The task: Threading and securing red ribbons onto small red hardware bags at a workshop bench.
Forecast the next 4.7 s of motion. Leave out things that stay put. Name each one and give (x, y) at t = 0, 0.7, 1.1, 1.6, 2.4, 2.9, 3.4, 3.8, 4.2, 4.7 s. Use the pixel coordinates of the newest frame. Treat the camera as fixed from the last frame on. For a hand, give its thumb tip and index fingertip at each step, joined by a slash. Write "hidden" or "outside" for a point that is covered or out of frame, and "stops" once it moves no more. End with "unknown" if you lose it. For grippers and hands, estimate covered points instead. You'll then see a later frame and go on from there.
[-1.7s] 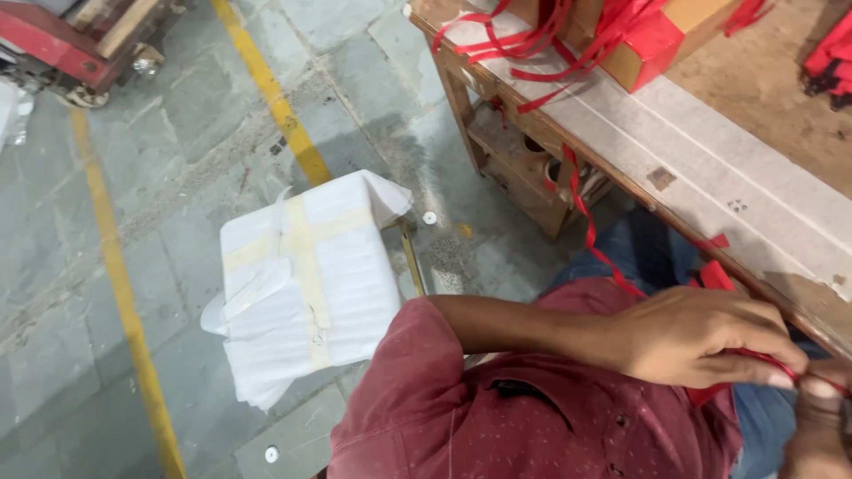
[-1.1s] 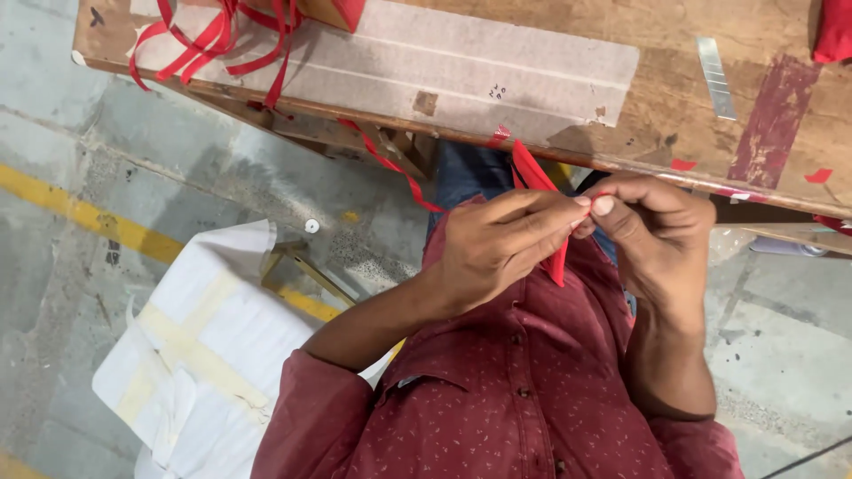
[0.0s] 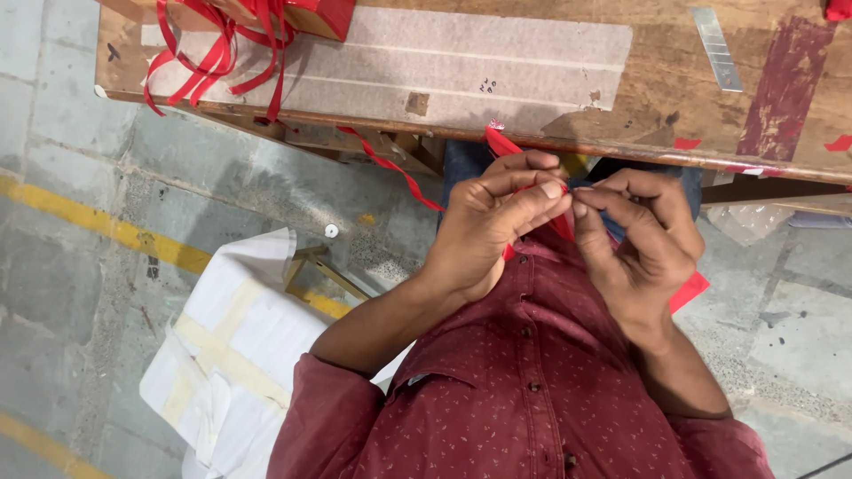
small red hardware bag: (513, 152) (524, 155) (531, 154) (540, 155) (518, 159) (636, 133) hidden hidden hidden hidden
long red ribbon: (410, 185) (412, 194) (413, 193) (419, 189) (415, 194) (431, 222) (539, 177) (486, 210) (544, 267) (573, 289)
silver snap-off cutter blade: (716, 49) (716, 49) (716, 49) (716, 49) (716, 49) (716, 49) (716, 49) (653, 91) (635, 149) hidden
left hand: (546, 194)/(557, 185) (549, 198)/(559, 193) (553, 198)/(566, 193) (558, 205)/(572, 207) (548, 197)/(559, 187) (561, 261)/(564, 254) (534, 194)/(537, 176) (482, 231)/(475, 220) (529, 279)/(538, 274) (560, 310)/(561, 295)
right hand: (579, 202)/(589, 190) (570, 205)/(584, 192) (578, 205)/(585, 193) (581, 201)/(590, 195) (605, 196)/(619, 195) (695, 149)/(689, 112) unknown

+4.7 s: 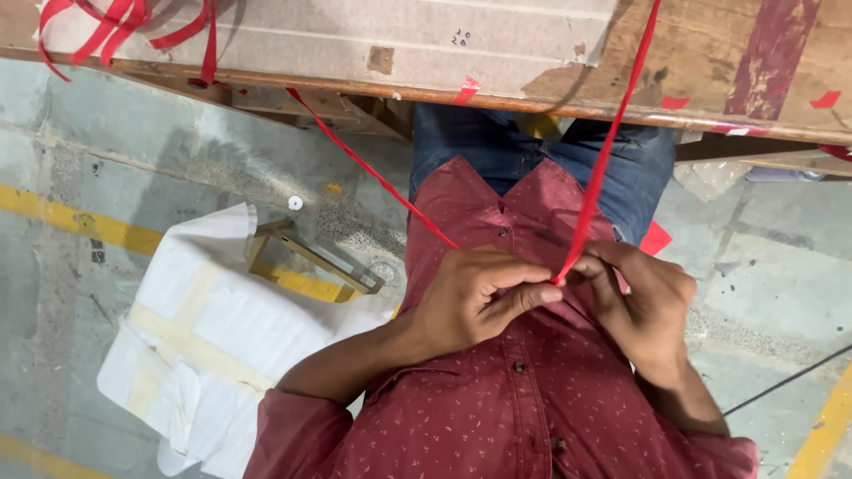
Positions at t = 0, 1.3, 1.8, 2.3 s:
long red ribbon: (566, 270) (605, 215) (591, 214) (586, 206)
left hand: (554, 297)/(555, 280) (609, 246)/(614, 229) (601, 233)/(600, 212) (576, 203)/(578, 198)
right hand: (591, 262)/(593, 248) (607, 243)/(626, 228) (622, 227)/(611, 233) (634, 220)/(619, 230)

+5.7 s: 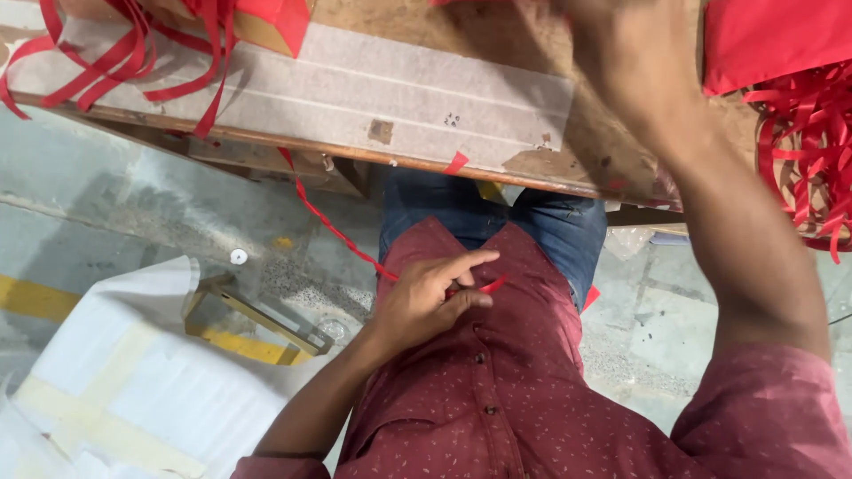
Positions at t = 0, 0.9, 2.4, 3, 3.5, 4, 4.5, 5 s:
small red hardware bag: (473, 3) (504, 110) (508, 134) (507, 135) (507, 140) (509, 136) (509, 127) (525, 154)
long red ribbon: (379, 269) (416, 235) (486, 247) (396, 220) (384, 215) (393, 208) (420, 218) (398, 243)
left hand: (481, 297)/(495, 251) (529, 257)/(500, 195) (493, 211)/(489, 200) (495, 216)/(487, 200) (483, 209)/(487, 203) (496, 230)/(496, 220) (506, 236)/(499, 212) (494, 252)/(501, 252)
right hand: (591, 17)/(578, 4) (557, 245)/(542, 245) (530, 233)/(524, 231) (517, 223)/(514, 215) (511, 221)/(531, 208) (494, 235)/(498, 208) (519, 213)/(516, 203) (553, 234)/(556, 226)

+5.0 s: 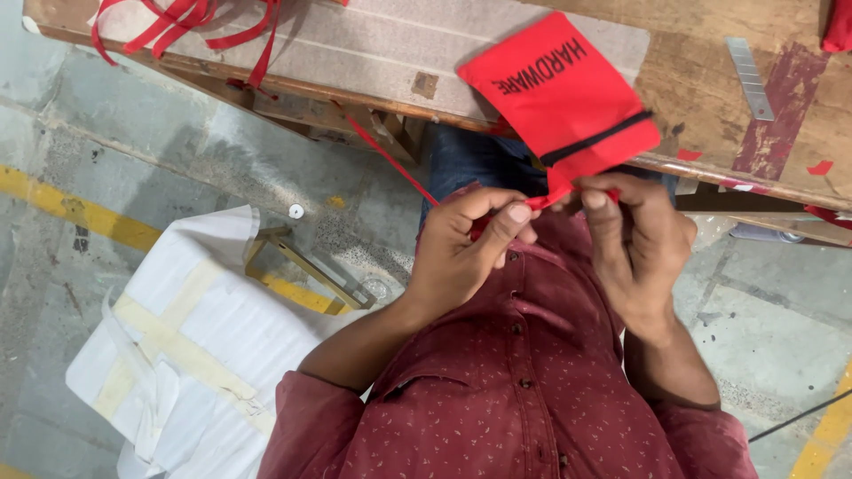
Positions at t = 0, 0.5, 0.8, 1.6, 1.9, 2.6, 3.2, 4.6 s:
small red hardware bag: (559, 98) (562, 213) (613, 223) (616, 197) (595, 187) (550, 166) (542, 158) (542, 166)
long red ribbon: (423, 193) (427, 203) (420, 199) (444, 176) (451, 173) (434, 176) (446, 174) (420, 180)
left hand: (522, 209)/(532, 211) (561, 276)/(573, 259) (583, 271)/(589, 250) (592, 204)/(611, 196) (617, 212)/(631, 199) (593, 202)/(606, 174) (591, 204)/(608, 183) (560, 189)/(570, 187)
right hand: (589, 193)/(594, 184) (607, 267)/(621, 268) (636, 239)/(648, 251) (623, 233)/(616, 210) (649, 201)/(632, 177) (608, 162)/(609, 173) (604, 175)/(588, 183) (621, 186)/(639, 183)

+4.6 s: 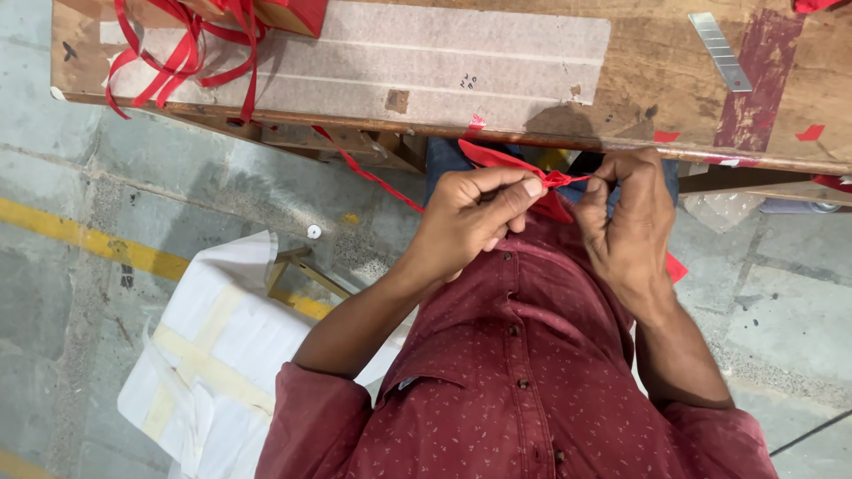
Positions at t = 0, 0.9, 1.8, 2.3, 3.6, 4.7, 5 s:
small red hardware bag: (513, 168) (523, 176) (491, 163) (516, 167) (508, 155) (491, 155) (533, 181)
long red ribbon: (397, 194) (392, 202) (410, 191) (410, 183) (403, 189) (409, 186) (397, 180)
left hand: (529, 188)/(543, 185) (534, 186)/(538, 164) (547, 192)/(565, 177) (555, 196)/(557, 175) (545, 195)/(546, 180) (544, 201)/(551, 190) (530, 189)/(529, 176)
right hand: (595, 179)/(610, 175) (600, 170)/(599, 144) (582, 210)/(579, 194) (571, 170)/(574, 164) (548, 203)/(554, 176) (563, 200)/(573, 191) (586, 193)/(596, 190)

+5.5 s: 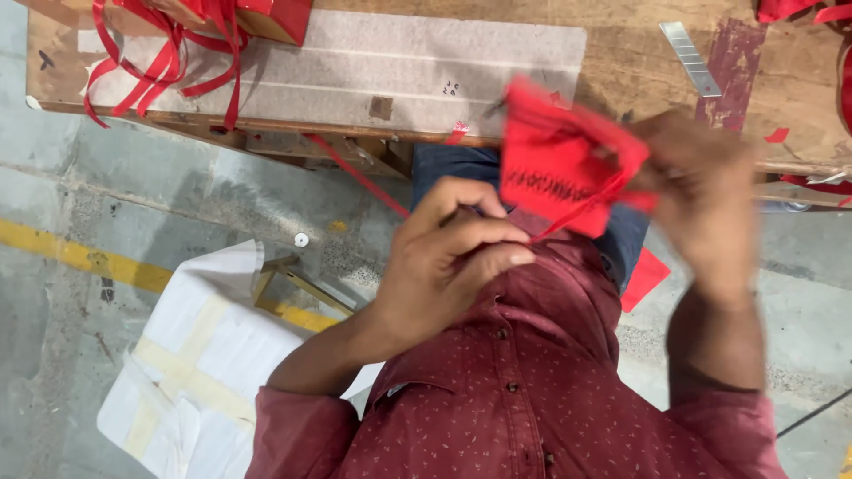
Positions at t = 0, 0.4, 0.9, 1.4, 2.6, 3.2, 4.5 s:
long red ribbon: (386, 200) (505, 169) (556, 133) (558, 154) (576, 232) (587, 210) (583, 196)
silver snap-off cutter blade: (690, 59) (690, 59) (636, 37) (659, 79) hidden hidden hidden
left hand: (529, 256)/(522, 236) (494, 192)/(498, 178) (505, 203)/(498, 170) (560, 171)/(539, 145) (563, 237)/(575, 177) (587, 228)/(582, 215) (565, 192)/(567, 200)

